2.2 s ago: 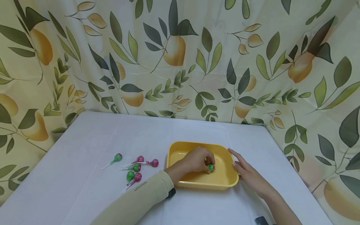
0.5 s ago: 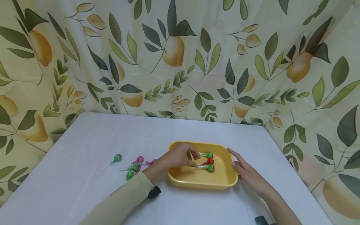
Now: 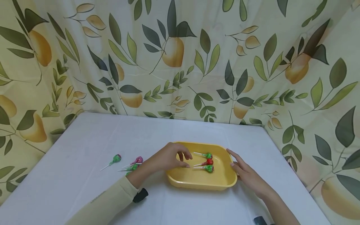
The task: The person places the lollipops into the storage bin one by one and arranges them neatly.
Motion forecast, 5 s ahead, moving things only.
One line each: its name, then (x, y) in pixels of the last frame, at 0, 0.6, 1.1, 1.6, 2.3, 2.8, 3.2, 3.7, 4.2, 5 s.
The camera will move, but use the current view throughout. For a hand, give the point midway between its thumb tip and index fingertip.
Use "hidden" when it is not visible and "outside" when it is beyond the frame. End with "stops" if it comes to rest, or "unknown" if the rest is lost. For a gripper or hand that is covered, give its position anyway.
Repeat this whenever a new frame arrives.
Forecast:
green lollipop: (116, 159) (116, 159) (116, 159) (116, 159) (117, 158) (117, 158) (117, 157) (121, 153) (131, 147) (151, 144)
left hand: (197, 164) (174, 156) (147, 152) (132, 151) (126, 158) (125, 159) (125, 160) (128, 155) (138, 148) (159, 146)

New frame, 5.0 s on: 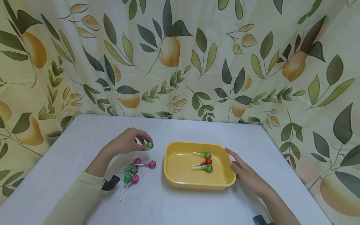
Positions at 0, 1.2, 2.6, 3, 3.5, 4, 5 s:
green lollipop: (149, 145) (177, 148) (206, 168) (212, 173) (212, 172) (212, 174) (209, 174)
left hand: (157, 147) (185, 150) (213, 170) (219, 174) (219, 175) (219, 176) (216, 175)

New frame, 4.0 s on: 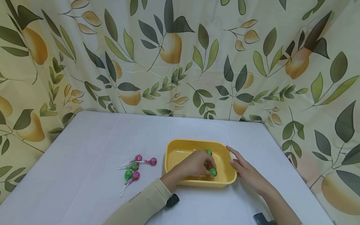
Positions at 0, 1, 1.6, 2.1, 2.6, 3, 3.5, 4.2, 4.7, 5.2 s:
left hand: (220, 174) (217, 173) (216, 173) (217, 172) (211, 163) (202, 160) (195, 160) (183, 159) (167, 153) (149, 150)

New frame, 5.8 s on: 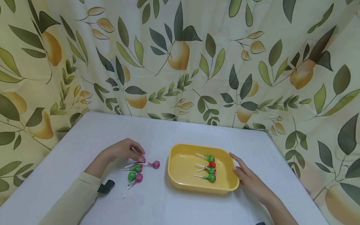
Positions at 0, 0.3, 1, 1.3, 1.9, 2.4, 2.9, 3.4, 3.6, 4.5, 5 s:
pink lollipop: (142, 160) (142, 161) (143, 159) (144, 155) (152, 148) (164, 145) (178, 148) (192, 153) (195, 155) (207, 164) (211, 169)
left hand: (150, 157) (148, 160) (148, 160) (150, 157) (159, 150) (172, 146) (186, 149) (200, 155) (202, 157) (212, 167) (216, 171)

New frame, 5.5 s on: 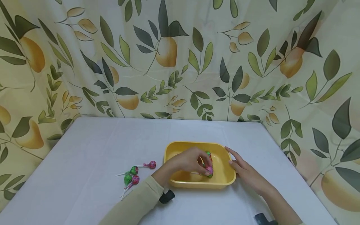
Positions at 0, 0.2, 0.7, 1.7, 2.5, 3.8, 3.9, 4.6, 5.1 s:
pink lollipop: (209, 171) (210, 173) (212, 178) stops
left hand: (215, 172) (216, 175) (218, 178) (217, 177) (206, 167) (186, 159) (185, 158) (172, 153) (162, 153)

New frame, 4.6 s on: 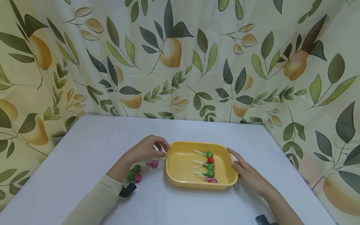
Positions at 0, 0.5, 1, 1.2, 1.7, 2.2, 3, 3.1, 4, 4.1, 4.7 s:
pink lollipop: (154, 164) (154, 164) (154, 164) (154, 164) (154, 164) (154, 164) (156, 156) (157, 155) (168, 144) (170, 144) (180, 146)
left hand: (174, 153) (165, 153) (162, 157) (161, 162) (161, 165) (161, 166) (163, 158) (164, 157) (176, 146) (178, 146) (188, 147)

